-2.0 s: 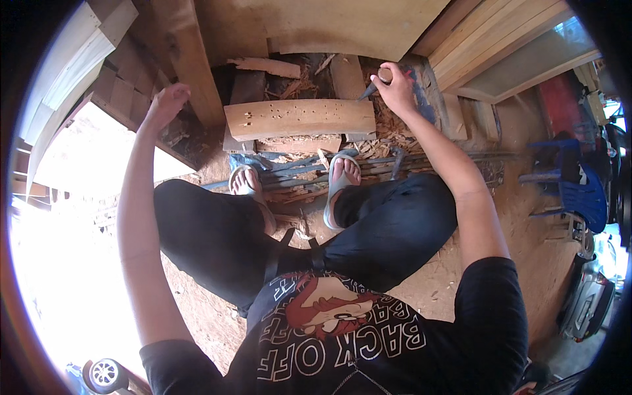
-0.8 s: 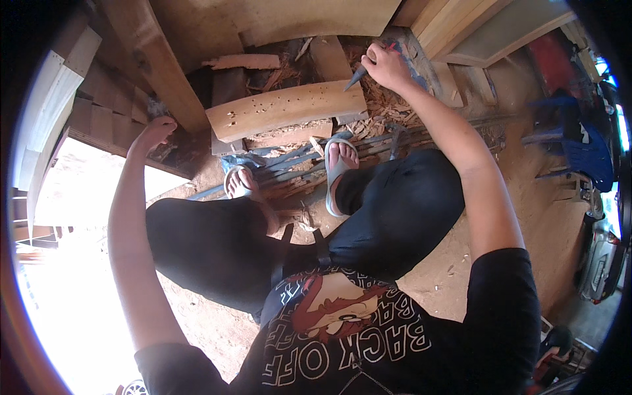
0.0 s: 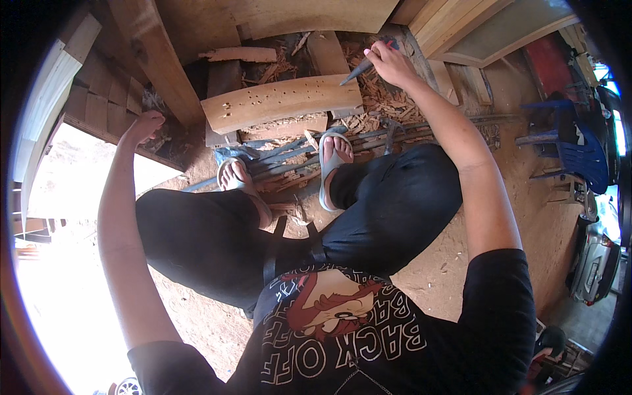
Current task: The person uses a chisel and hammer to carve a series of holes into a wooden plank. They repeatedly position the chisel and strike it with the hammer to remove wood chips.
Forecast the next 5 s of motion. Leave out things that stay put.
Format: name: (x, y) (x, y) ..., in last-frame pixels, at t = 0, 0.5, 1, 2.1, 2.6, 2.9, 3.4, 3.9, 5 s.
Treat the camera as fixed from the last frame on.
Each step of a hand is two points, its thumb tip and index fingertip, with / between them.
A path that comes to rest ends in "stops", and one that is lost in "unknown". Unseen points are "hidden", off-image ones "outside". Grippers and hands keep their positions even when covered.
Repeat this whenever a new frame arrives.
wooden-handled chisel: (364, 64) (365, 64) (359, 61) (362, 65) (362, 61) (363, 62) (362, 62) (354, 63) (346, 64)
right hand: (365, 51)/(375, 53) (368, 52)/(375, 44) (361, 52)/(365, 33) (366, 55)/(367, 44) (365, 51)/(367, 41) (367, 51)/(369, 42) (367, 54)/(368, 43) (356, 57)/(355, 47) (351, 56)/(350, 45)

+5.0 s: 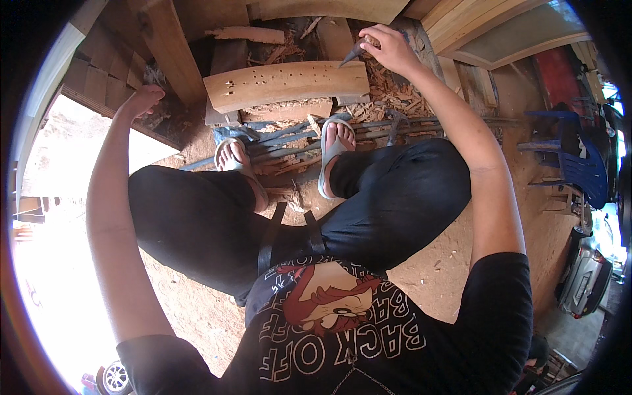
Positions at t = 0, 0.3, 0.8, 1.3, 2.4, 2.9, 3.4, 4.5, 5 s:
wooden-handled chisel: (357, 50) (356, 50) (351, 50) (346, 45) (343, 42) (344, 41) (356, 41) stops
claw hammer with blue grip: (393, 129) (393, 129) (393, 129) (393, 129) (393, 129) (411, 118) (420, 64) (448, 42) (443, 50)
left hand: (162, 93)/(161, 93) (163, 93)/(162, 92) (300, 44)/(302, 29) (360, 44)/(349, 30) (356, 44)/(345, 33) (357, 45)/(346, 36) (365, 48)/(356, 37) (361, 52)/(353, 41) (365, 53)/(355, 44)
right hand: (363, 43)/(363, 32) (362, 44)/(362, 33) (346, 47)/(353, 34) (354, 29)/(360, 9) (380, 173)/(386, 172) (400, 149)/(404, 149) (422, 103)/(423, 98) (430, 87)/(432, 88) (430, 88)/(432, 85)

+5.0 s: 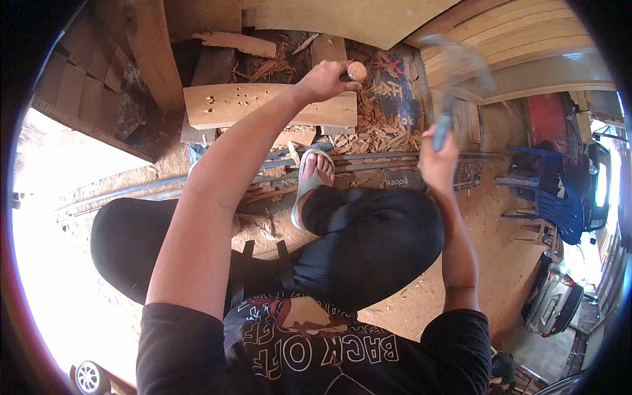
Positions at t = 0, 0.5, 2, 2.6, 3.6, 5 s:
wooden-handled chisel: (352, 74) (351, 75) (346, 83) (346, 83) (346, 91) (366, 112)
claw hammer with blue grip: (448, 104) (408, 106) (370, 169) stops
left hand: (360, 85)/(350, 72) (358, 88)/(352, 73) (280, 124)/(285, 80) (282, 123)/(287, 82) (286, 122)/(293, 81) (281, 122)/(291, 81)
right hand: (423, 135)/(425, 131) (416, 135)/(417, 135) (370, 198)/(376, 194) (370, 85)/(382, 69) (356, 102)/(363, 103) (377, 126)/(373, 107)

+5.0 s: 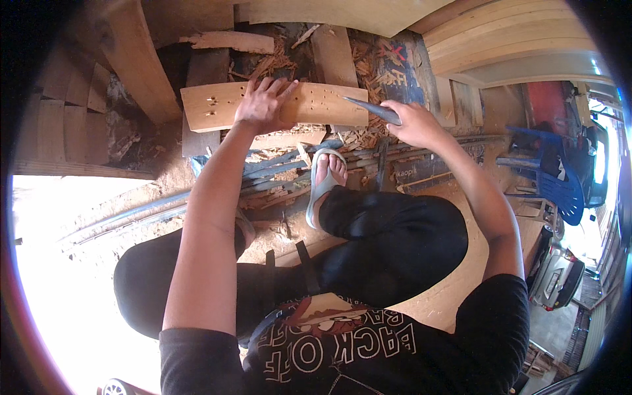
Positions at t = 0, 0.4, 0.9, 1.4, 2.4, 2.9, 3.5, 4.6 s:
wooden-handled chisel: (380, 112) (376, 117) (374, 114) (341, 83) (366, 78) stops
claw hammer with blue grip: (382, 164) (382, 164) (382, 164) (382, 164) (375, 162) (442, 128) (439, 124) (494, 118)
left hand: (288, 124)/(297, 80) (290, 124)/(296, 80) (291, 124)/(297, 79) (341, 101)/(338, 73) (379, 89)/(373, 84) (381, 87)/(375, 80) (382, 92)/(378, 88) (380, 94)/(377, 87)
right hand: (391, 126)/(385, 106) (387, 129)/(373, 109) (387, 125)/(370, 108) (345, 75)/(348, 60) (364, 186)/(373, 185) (421, 157)/(422, 152) (433, 143)/(438, 130) (455, 138)/(460, 130)

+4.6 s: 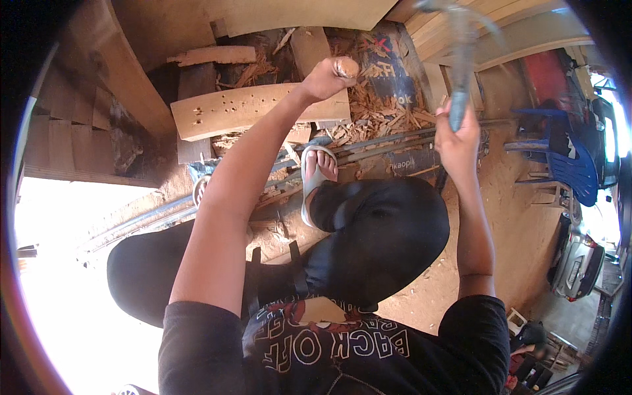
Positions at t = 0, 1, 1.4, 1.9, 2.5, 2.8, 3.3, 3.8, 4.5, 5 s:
claw hammer with blue grip: (460, 77) (479, 88) (475, 75) (477, 82) (397, 97) (464, 80) (449, 94) (393, 150) (381, 165) (381, 165)
left hand: (355, 83)/(352, 77) (354, 85)/(351, 80) (354, 81)/(349, 78) (355, 83)/(351, 78) (354, 83)/(350, 79) (352, 84)/(346, 81) (352, 85)/(348, 80) (285, 108)/(273, 71) (264, 128)/(255, 84) (268, 127)/(256, 85)
right hand: (434, 114)/(440, 106) (437, 121)/(442, 115) (437, 113)/(442, 108) (437, 109)/(444, 107) (413, 126)/(417, 112) (433, 117)/(437, 111) (422, 124)/(430, 115) (387, 179)/(394, 171) (385, 96)/(385, 83) (328, 84)/(343, 82)

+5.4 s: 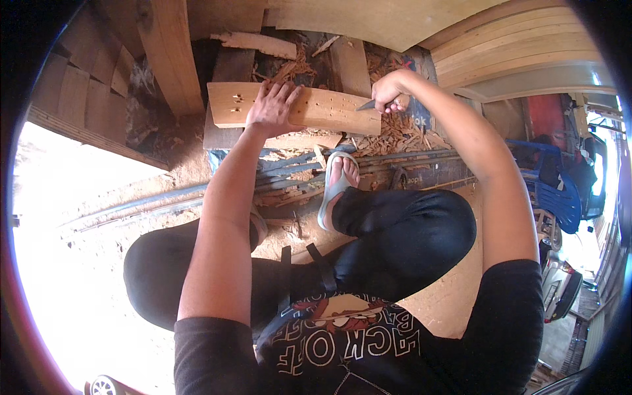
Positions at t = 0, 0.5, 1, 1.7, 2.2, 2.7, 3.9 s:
wooden-handled chisel: (380, 103) (376, 105) (373, 105) (383, 110) (387, 112) (388, 113) (386, 88)
right hand: (381, 114)/(385, 112) (384, 114)/(389, 112) (387, 109)/(385, 107) (392, 120)/(385, 117) (392, 125)/(386, 120) (392, 126)/(386, 122) (397, 95)/(392, 87)

